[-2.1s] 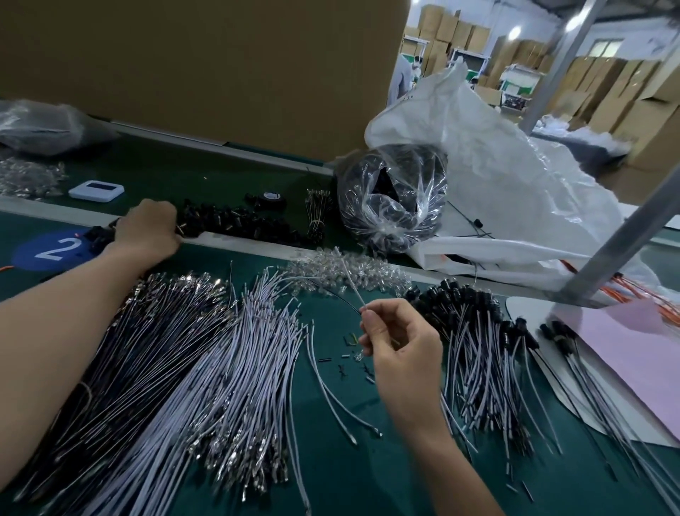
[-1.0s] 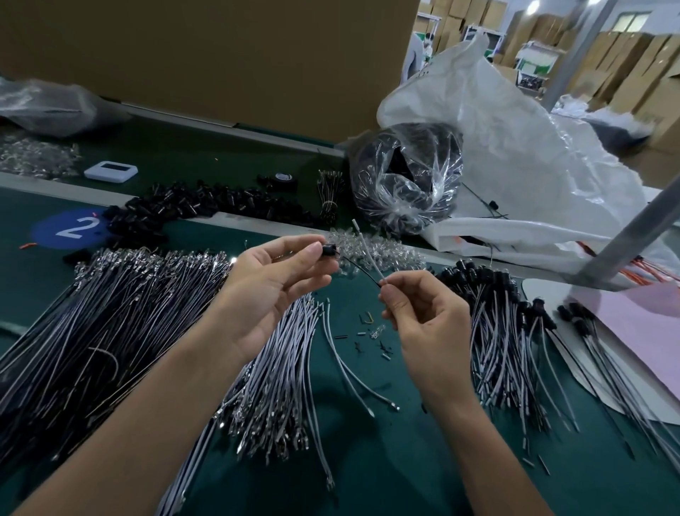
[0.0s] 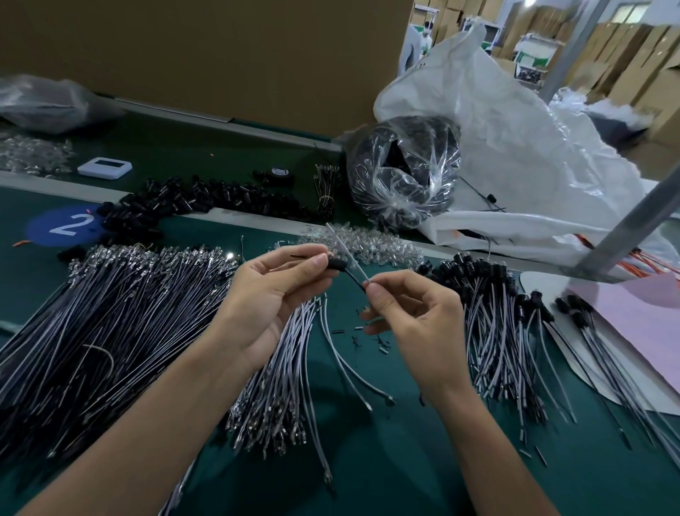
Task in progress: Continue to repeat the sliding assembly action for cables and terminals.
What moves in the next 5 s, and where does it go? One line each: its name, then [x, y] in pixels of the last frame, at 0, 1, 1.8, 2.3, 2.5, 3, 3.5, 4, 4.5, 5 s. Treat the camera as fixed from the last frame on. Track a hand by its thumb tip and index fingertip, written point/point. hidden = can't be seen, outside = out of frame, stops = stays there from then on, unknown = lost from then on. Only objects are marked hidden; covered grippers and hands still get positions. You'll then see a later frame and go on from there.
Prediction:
black plastic lamp socket: [337, 263] [304, 248] [343, 271] [351, 277] [353, 281] [352, 286] [351, 288] [373, 285] [384, 269] [396, 251]
pair of gray and black wires: [367, 286] [364, 299] [362, 294] [367, 295] [371, 308] [366, 296] [383, 309] [323, 254] [315, 262] [402, 323]
left hand: [322, 265]/[327, 251] [292, 245]/[294, 230] [330, 266]/[334, 254] [338, 270]/[345, 262] [343, 274]/[354, 267] [347, 276]/[358, 272] [346, 268]/[353, 271] [268, 219]/[275, 224] [363, 262]/[370, 257] [354, 238]/[384, 252]
right hand: [369, 288]/[365, 289] [370, 299]/[368, 305] [362, 292]/[362, 294] [367, 288]/[368, 290] [365, 290]/[364, 286] [356, 299]/[359, 285] [343, 295]/[354, 281] [363, 294]/[370, 283] [388, 274]/[380, 271] [398, 269]/[384, 265]

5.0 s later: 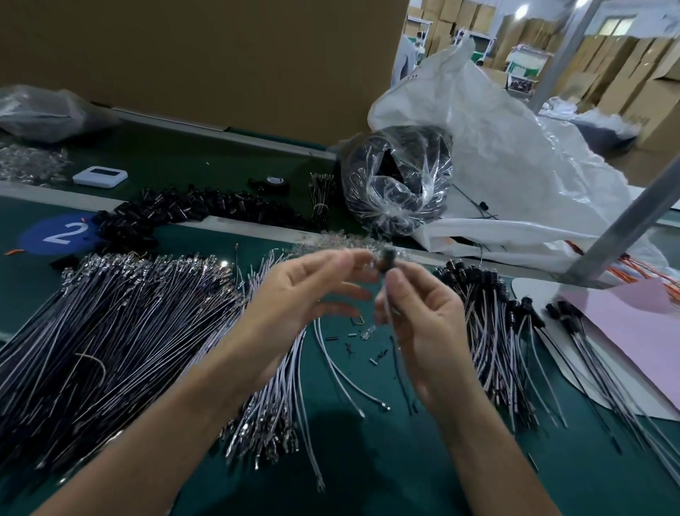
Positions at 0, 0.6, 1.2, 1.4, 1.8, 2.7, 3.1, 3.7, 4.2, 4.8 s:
black plastic lamp socket: [387, 260] [352, 273] [345, 290] [343, 288] [344, 285] [344, 288] [347, 288] [353, 285] [349, 276] [313, 254]
pair of gray and black wires: [393, 330] [365, 333] [351, 343] [350, 344] [362, 341] [361, 340] [361, 343] [368, 329] [359, 321] [328, 333]
left hand: [345, 247]/[374, 260] [352, 280]/[353, 268] [344, 271]/[353, 258] [342, 272]/[348, 257] [343, 273]/[345, 256] [346, 278]/[349, 266] [347, 279]/[350, 266] [371, 307]/[370, 276] [359, 292]/[367, 268] [326, 264]/[330, 255]
right hand: [388, 277]/[375, 273] [342, 304]/[337, 317] [333, 311]/[331, 319] [336, 307]/[331, 305] [344, 305]/[339, 305] [342, 302]/[336, 298] [346, 303]/[340, 300] [353, 302]/[348, 299] [342, 302]/[337, 279] [332, 302]/[318, 312]

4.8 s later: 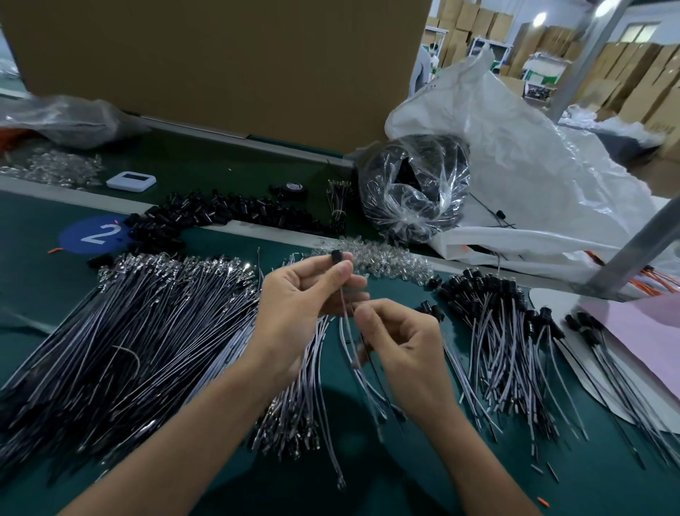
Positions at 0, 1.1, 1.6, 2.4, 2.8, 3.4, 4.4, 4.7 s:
black plastic lamp socket: [337, 259] [363, 298] [380, 314] [384, 321] [384, 330] [452, 294] [436, 314] [436, 314]
pair of gray and black wires: [351, 335] [331, 352] [349, 349] hidden hidden [392, 361] [480, 389] [480, 389]
gray wire with metal terminal: [350, 360] [350, 360] [350, 360] [350, 360] [350, 360] [350, 360] [352, 368] [360, 350]
small clear bulb: hidden [372, 268] [393, 306] [394, 316] [396, 326] [463, 285] hidden hidden
left hand: [350, 269]/[353, 260] [370, 310]/[370, 307] [387, 332]/[394, 318] [383, 336]/[395, 321] [383, 343]/[397, 328] [380, 308]/[379, 303] [230, 305]/[234, 300] [224, 282]/[236, 277]
right hand: [356, 306]/[341, 315] [381, 269]/[372, 265] [393, 300]/[397, 300] [394, 314]/[393, 311] [395, 326]/[393, 320] [465, 285]/[449, 281] [329, 348]/[354, 353] [347, 328]/[354, 337]

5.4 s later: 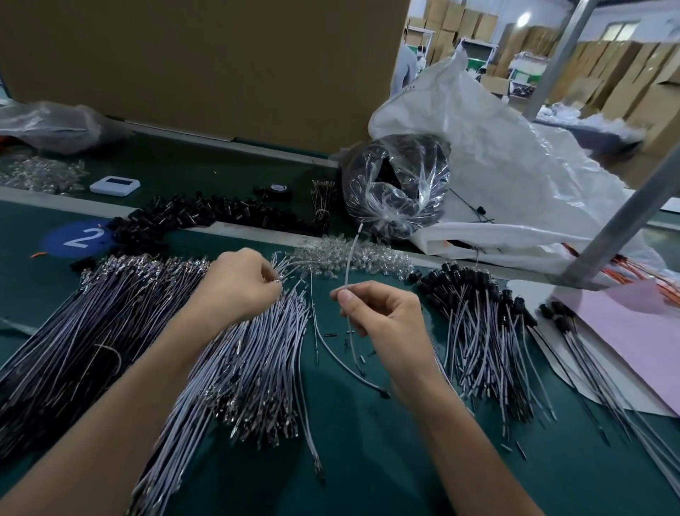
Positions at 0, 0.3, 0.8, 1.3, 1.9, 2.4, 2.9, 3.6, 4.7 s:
gray wire with metal terminal: [346, 293] [329, 296] [304, 332] [361, 279] [366, 279] [365, 281] [370, 281] [353, 286] [353, 288]
black wire with metal terminal: [279, 279] [283, 288] [296, 329] [359, 282] [362, 279] [358, 286] [361, 287] [351, 292] [347, 288]
black plastic lamp socket: hidden hidden hidden hidden hidden [301, 253] [308, 263] [336, 286] [300, 260]
left hand: [268, 280]/[279, 283] [298, 271]/[308, 271] [332, 319]/[324, 318] [264, 216]/[267, 201] [277, 217]/[282, 208] [292, 258]/[295, 252] [302, 266]/[301, 252] [327, 280]/[332, 274] [289, 260]/[286, 249]
right hand: [338, 294]/[330, 296] [334, 296]/[330, 286] [319, 313]/[312, 310] [372, 288]/[367, 275] [374, 285]/[368, 279] [362, 283]/[361, 291] [365, 282]/[365, 288] [351, 290]/[350, 289] [356, 293]/[355, 292]

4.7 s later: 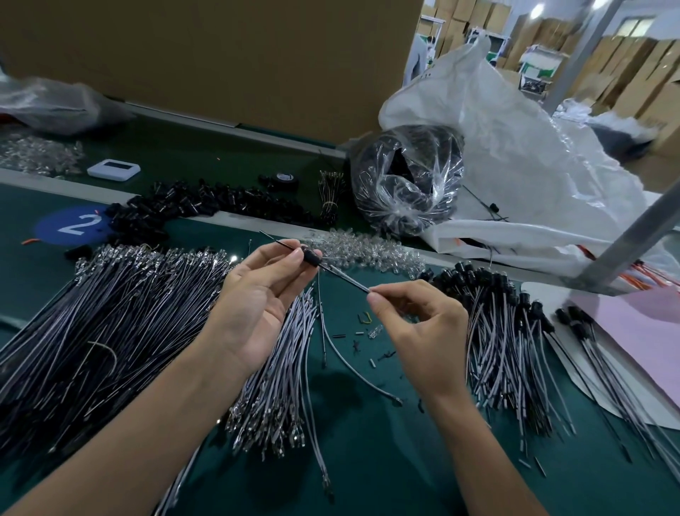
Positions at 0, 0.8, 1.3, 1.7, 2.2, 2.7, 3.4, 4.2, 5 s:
black wire with metal terminal: [361, 289] [363, 297] [364, 297] [368, 300] [351, 297] [359, 301] [370, 301] [363, 292] [367, 304]
black plastic lamp socket: [311, 257] [312, 258] [316, 259] [323, 264] [327, 267] [346, 285] [357, 289] [346, 283] [356, 298]
left hand: [300, 257]/[296, 245] [300, 258]/[296, 247] [305, 261]/[301, 249] [310, 264]/[307, 252] [315, 265]/[313, 253] [338, 279]/[336, 272] [344, 290]/[342, 280] [336, 285]/[324, 257] [348, 291]/[354, 279]
right hand: [370, 295]/[369, 294] [376, 290]/[374, 295] [378, 289]/[376, 295] [379, 291]/[377, 296] [353, 299]/[356, 317] [365, 293]/[365, 302] [366, 299]/[371, 295] [372, 291]/[381, 267] [356, 303]/[363, 286]

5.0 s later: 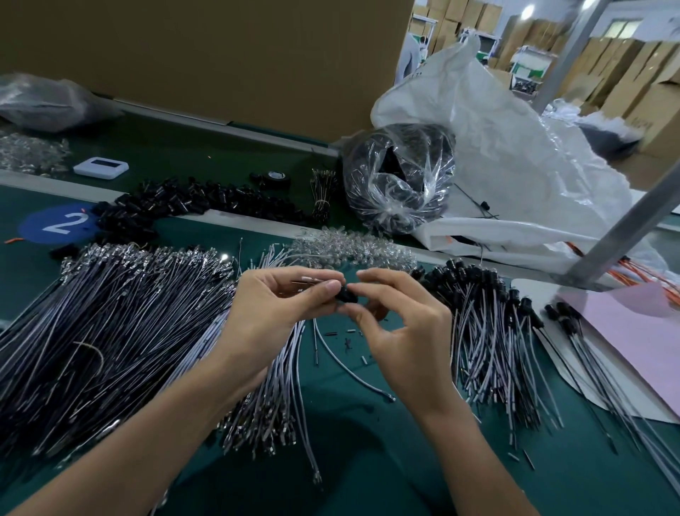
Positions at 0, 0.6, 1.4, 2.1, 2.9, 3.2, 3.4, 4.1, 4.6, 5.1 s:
gray wire with metal terminal: [359, 299] [389, 270] [339, 318] [347, 334] [351, 334] [360, 335] [363, 340] [352, 314] [348, 312] [356, 314]
black wire with metal terminal: [358, 301] [389, 272] [349, 339] [353, 348] [358, 350] [362, 352] [366, 353] [353, 317] [349, 315] [357, 317]
black plastic lamp socket: [346, 295] [456, 252] [332, 289] [330, 287] [335, 291] [341, 286] [340, 288] [340, 290] [337, 293] [347, 285]
left hand: [338, 288]/[344, 277] [317, 277]/[331, 277] [342, 282]/[342, 267] [320, 259]/[332, 246] [318, 260]/[325, 256] [320, 266]/[325, 261] [328, 271]/[329, 266] [333, 272]/[335, 270] [333, 276]/[333, 281] [355, 302]/[366, 283]
right hand: [347, 300]/[354, 283] [453, 256]/[439, 249] [328, 307]/[325, 319] [324, 306]/[326, 317] [329, 308]/[337, 319] [336, 302]/[343, 313] [333, 305]/[341, 310] [336, 307]/[342, 312] [333, 306]/[330, 300] [343, 301]/[339, 301]

